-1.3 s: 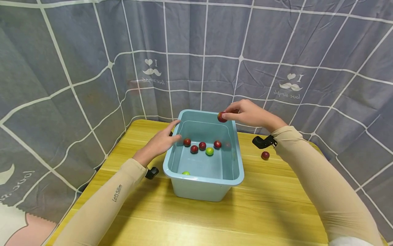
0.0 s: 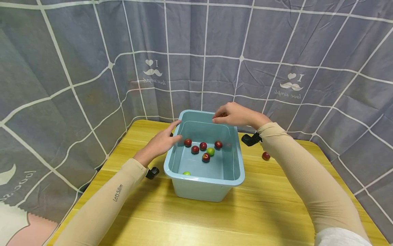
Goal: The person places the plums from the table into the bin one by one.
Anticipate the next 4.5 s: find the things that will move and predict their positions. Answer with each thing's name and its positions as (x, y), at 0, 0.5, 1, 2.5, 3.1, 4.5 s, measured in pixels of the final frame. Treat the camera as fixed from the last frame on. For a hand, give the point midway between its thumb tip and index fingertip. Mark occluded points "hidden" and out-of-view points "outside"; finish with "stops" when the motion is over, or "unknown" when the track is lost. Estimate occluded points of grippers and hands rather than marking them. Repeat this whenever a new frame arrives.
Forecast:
right hand: (211, 121) (225, 123) (243, 122) (271, 140) (272, 147) (266, 154)

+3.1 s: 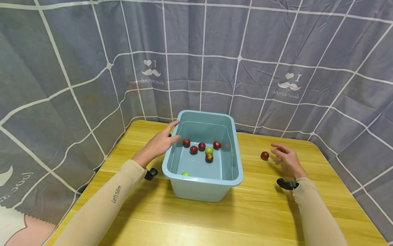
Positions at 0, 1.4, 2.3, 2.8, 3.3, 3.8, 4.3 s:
red plum: (265, 156) (264, 155) (266, 153) (265, 149) (262, 141) (258, 134) (254, 125)
right hand: (270, 147) (265, 153) (265, 153) (264, 148) (262, 141) (258, 133) (253, 125)

